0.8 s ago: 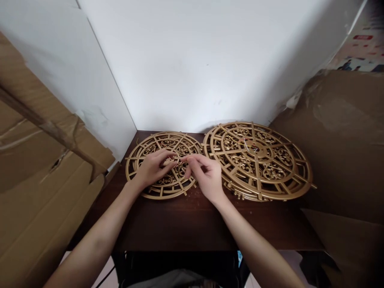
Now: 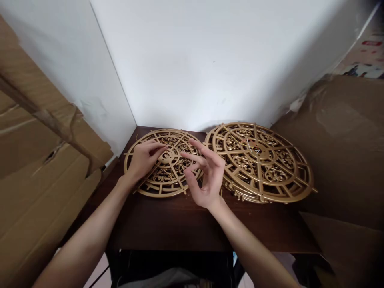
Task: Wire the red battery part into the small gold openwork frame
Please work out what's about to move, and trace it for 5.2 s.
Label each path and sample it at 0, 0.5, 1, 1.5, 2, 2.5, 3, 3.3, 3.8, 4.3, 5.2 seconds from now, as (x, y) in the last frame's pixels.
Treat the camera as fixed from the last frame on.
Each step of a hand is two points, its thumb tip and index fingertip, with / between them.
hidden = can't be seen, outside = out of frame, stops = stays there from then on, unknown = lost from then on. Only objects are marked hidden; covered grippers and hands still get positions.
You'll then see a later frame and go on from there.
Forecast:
red battery part with wires: hidden (156, 148) (158, 149) (160, 151) (163, 152) (163, 157) (163, 156) (155, 168) (165, 155) (164, 158) (164, 161)
left hand: (167, 148)/(167, 148) (165, 149)/(165, 136) (165, 154)/(164, 156) (168, 157)/(168, 158) (168, 155)/(167, 157) (177, 159)/(177, 160) (175, 156)/(175, 156) (167, 149)/(167, 147) (174, 156)/(171, 151) (178, 159)/(174, 156) (178, 161)/(178, 157)
right hand: (188, 172)/(201, 150) (170, 177)/(164, 175) (168, 180)/(163, 180) (167, 181)/(163, 181) (171, 176)/(166, 157) (176, 165)/(174, 151) (175, 163)/(174, 163) (177, 161)/(177, 158) stops

